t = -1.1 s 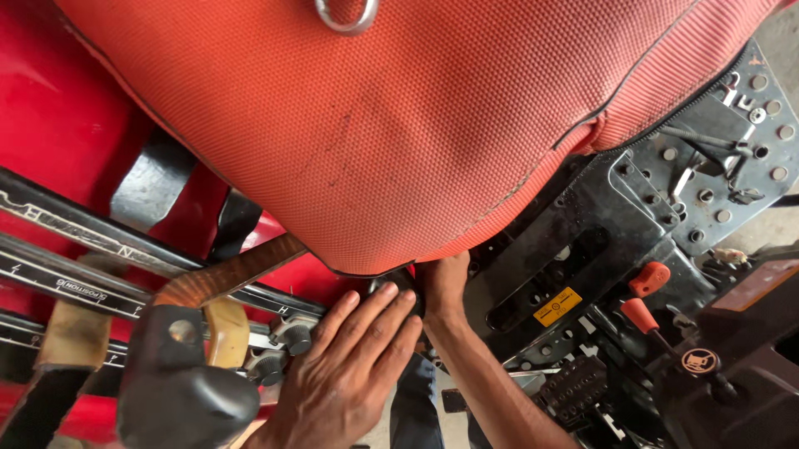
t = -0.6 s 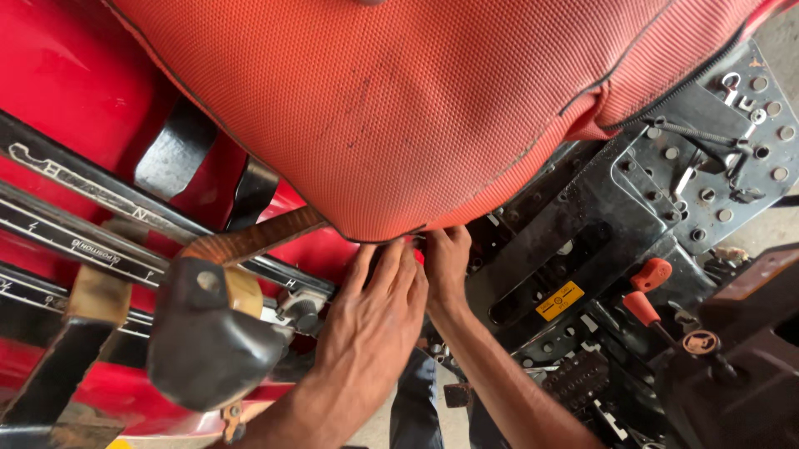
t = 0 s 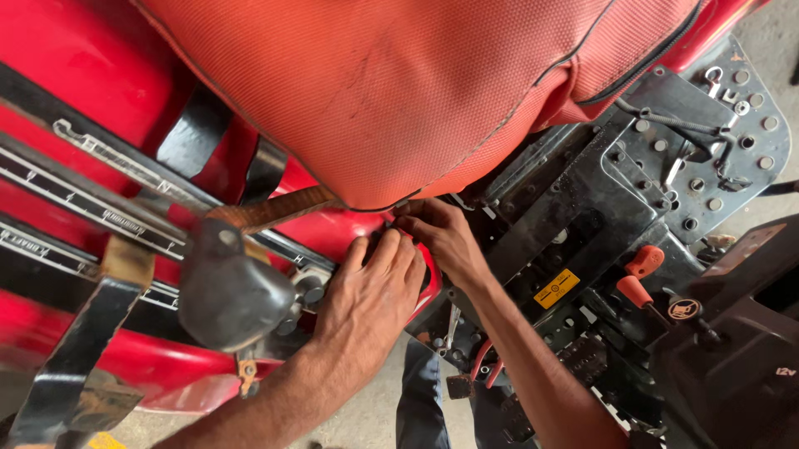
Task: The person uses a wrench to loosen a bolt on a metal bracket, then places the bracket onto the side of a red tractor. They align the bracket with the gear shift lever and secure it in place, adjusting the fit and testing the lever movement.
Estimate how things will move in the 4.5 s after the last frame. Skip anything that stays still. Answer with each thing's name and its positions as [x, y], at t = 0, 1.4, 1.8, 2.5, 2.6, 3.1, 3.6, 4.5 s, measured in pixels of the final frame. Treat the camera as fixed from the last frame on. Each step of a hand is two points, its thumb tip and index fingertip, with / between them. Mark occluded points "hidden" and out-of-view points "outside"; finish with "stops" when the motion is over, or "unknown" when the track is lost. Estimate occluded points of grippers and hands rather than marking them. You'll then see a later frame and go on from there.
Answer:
black slotted metal bracket with white markings: [127, 224] [137, 221] [151, 223] [151, 214] [151, 212] [166, 154] outside outside
small metal bolt: hidden hidden hidden hidden hidden hidden [283, 154] outside
left hand: [389, 299]/[404, 243] [406, 292]/[413, 247] [404, 332]/[421, 299] [400, 329]/[413, 301] [399, 328]/[415, 301] [378, 413]/[374, 394] [57, 375]/outside [23, 192]/outside
right hand: [405, 221]/[401, 216] [410, 226]/[405, 221] [409, 222]/[404, 219] [411, 223]/[404, 218] [410, 223]/[404, 216] [414, 208]/[411, 203] [303, 132]/[312, 95] outside

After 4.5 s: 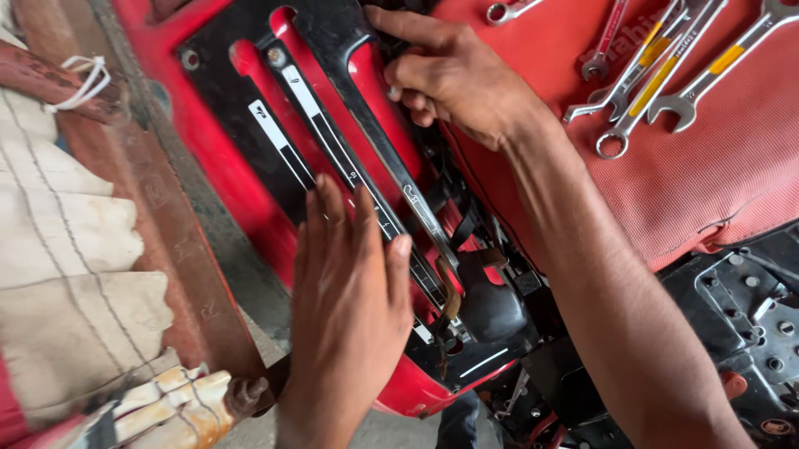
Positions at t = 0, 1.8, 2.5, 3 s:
black slotted metal bracket with white markings: [350, 172] hidden [361, 182] [365, 189]
small metal bolt: [395, 91] [403, 72] [400, 72] hidden
right hand: [397, 75]/[373, 12] [407, 56]/[403, 54] [405, 51]/[370, 4] [194, 9]/outside

